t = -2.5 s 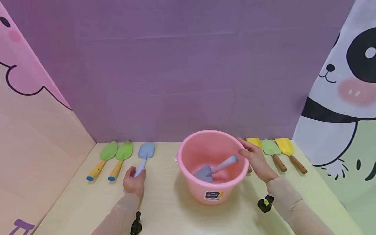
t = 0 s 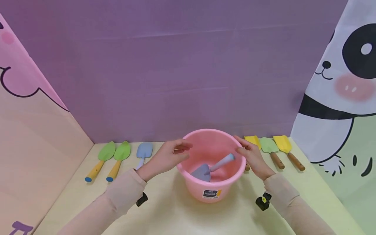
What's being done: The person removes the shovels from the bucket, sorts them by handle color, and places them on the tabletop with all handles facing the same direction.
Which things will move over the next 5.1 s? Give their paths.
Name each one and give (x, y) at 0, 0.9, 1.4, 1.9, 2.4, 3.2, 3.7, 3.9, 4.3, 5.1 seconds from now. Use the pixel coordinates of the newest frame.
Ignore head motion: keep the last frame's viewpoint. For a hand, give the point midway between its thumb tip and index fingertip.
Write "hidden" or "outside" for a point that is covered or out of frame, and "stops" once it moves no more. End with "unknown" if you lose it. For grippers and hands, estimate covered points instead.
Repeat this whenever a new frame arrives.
light blue toy shovel with pointed blade: (211, 169) (211, 169) (211, 169) (212, 170) (211, 177) (207, 165) (206, 163) (202, 163) (199, 164) (195, 165)
left hand: (186, 148) (215, 158) (225, 154) (228, 159) (229, 173) (213, 148) (206, 144) (205, 145) (199, 148) (190, 160)

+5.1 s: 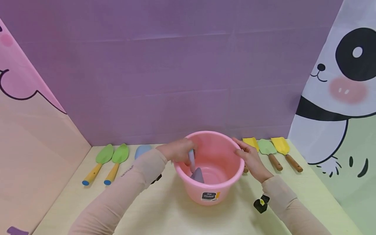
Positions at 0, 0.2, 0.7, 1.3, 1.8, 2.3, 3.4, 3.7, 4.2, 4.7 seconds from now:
light blue toy shovel with pointed blade: (194, 167) (194, 167) (197, 163) (194, 151) (186, 137) (175, 128) (160, 148) (158, 151) (156, 155) (156, 159)
left hand: (188, 162) (188, 163) (186, 156) (179, 149) (169, 140) (158, 134) (149, 153) (148, 157) (148, 160) (148, 163)

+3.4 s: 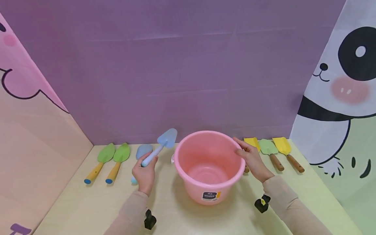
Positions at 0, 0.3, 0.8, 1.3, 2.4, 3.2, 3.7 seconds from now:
light blue toy shovel with pointed blade: (160, 148) (159, 150) (157, 154) (156, 159) stops
left hand: (150, 153) (149, 156) (149, 160) (149, 163) (151, 167) (152, 169) (152, 170)

